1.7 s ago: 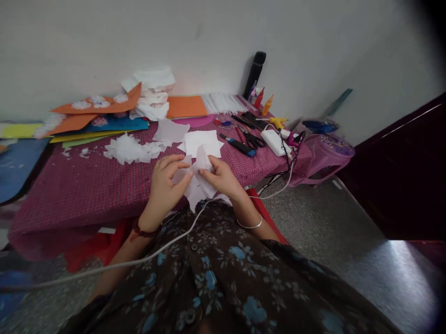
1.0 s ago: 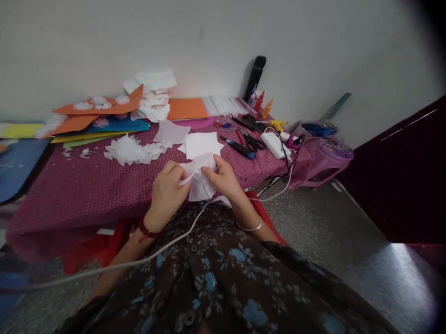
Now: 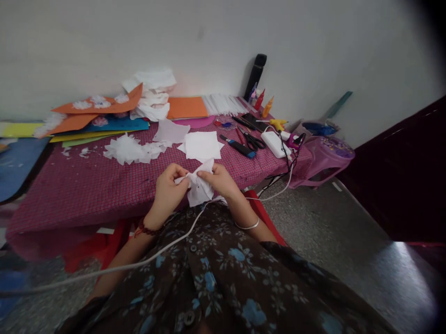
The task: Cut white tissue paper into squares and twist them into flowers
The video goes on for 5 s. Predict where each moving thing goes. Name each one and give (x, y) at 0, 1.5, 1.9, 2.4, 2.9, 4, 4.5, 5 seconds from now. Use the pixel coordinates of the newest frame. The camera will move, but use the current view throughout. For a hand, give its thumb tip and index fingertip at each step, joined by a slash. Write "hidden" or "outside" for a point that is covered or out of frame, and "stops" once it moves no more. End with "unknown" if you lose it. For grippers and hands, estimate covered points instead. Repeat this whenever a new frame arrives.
white tissue square: (199, 186) (199, 169) (202, 167) (202, 166) (202, 168) (202, 164) (201, 162) (206, 162)
left hand: (187, 179)/(185, 178) (186, 178)/(188, 176) (188, 177)/(190, 177) (188, 177)/(191, 177) (185, 176)/(187, 177) (190, 173)/(189, 180) (190, 173)/(187, 182) (191, 187)/(198, 162)
right hand: (196, 174)/(198, 175) (197, 174)/(197, 172) (195, 171)/(194, 169) (194, 174)/(193, 170) (197, 170)/(198, 166) (198, 167)/(200, 160) stops

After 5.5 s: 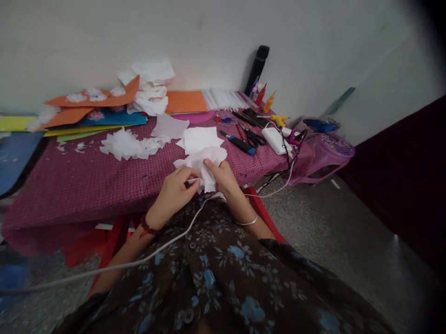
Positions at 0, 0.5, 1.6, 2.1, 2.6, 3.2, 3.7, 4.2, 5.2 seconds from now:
white tissue square: (205, 167) (212, 166) (206, 183) (202, 189) (205, 186) (207, 188) (221, 155) (186, 146) (186, 146)
thin white tissue square with holes: hidden (192, 168) (189, 162) (192, 167) (195, 171) (187, 174) (164, 164) (160, 171) (179, 164)
left hand: (197, 181)/(199, 178) (179, 175)/(183, 175) (190, 170)/(198, 170) (196, 178)/(203, 154) (195, 172)/(189, 182) (184, 166)/(181, 177) (153, 156)/(156, 150) (161, 159)/(167, 163) (169, 151)/(175, 150)
right hand: (202, 161)/(202, 161) (211, 160)/(211, 156) (214, 165)/(207, 170) (200, 170)/(202, 171) (207, 161)/(211, 165) (203, 166)/(206, 169) (232, 132)/(232, 137) (172, 174)/(159, 159) (185, 142)/(188, 142)

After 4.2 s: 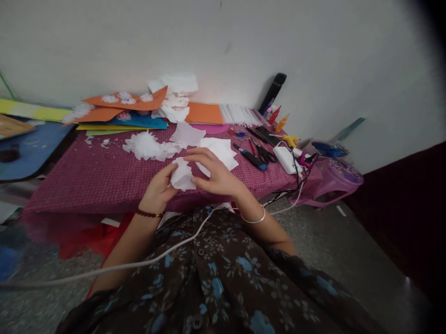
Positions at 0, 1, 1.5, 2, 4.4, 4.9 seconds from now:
white tissue square: (222, 156) (222, 156) (222, 156) (222, 156) (216, 189) (221, 190)
thin white tissue square with holes: (183, 175) (203, 171) (129, 177) (132, 175) (132, 179) (132, 179)
left hand: (180, 164)/(184, 168) (191, 158)/(195, 158) (119, 171)/(115, 174) (144, 163)/(139, 153) unknown
right hand: (192, 180)/(182, 164) (208, 152)/(209, 152) (191, 182)/(189, 183) (230, 171)/(227, 170) (235, 176)/(231, 178) (227, 181)/(223, 186)

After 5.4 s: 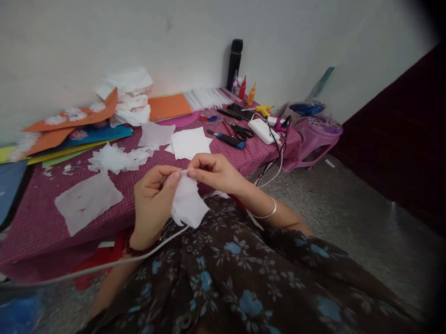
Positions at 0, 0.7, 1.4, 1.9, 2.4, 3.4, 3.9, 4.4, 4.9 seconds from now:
white tissue square: (187, 202) (192, 177) (181, 177) (181, 173) (184, 182) (197, 194) (196, 195) (194, 197) (190, 191)
left hand: (180, 173)/(180, 174) (182, 179)/(179, 170) (171, 175)/(168, 166) (190, 180)/(196, 189) (182, 178)/(177, 169) (182, 184)/(182, 186) (178, 184)/(179, 186) (180, 183)/(183, 190) (169, 180)/(170, 183)
right hand: (185, 174)/(190, 177) (198, 151)/(205, 149) (205, 157)/(199, 155) (196, 168)/(187, 171) (182, 178)/(187, 186) (184, 180)/(187, 180) (188, 183)/(184, 180) (183, 182)/(187, 182) (183, 178)/(184, 181)

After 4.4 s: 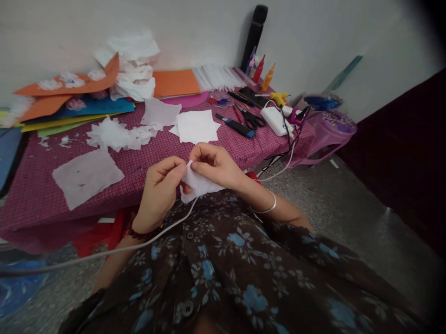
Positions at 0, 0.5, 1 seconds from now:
left hand: (186, 167)/(189, 175) (174, 163)/(175, 166) (185, 168)/(183, 166)

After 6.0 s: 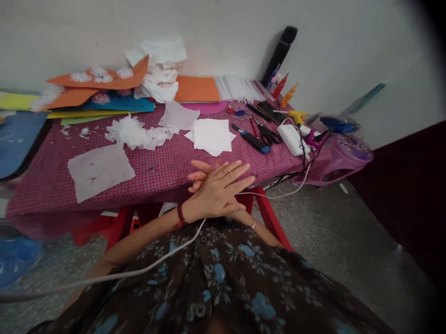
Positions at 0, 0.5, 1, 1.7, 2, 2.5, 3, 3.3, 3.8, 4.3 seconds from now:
white tissue square: hidden hidden hidden (195, 175) (199, 169) (199, 168) (199, 168) (202, 167) (200, 175) (204, 166)

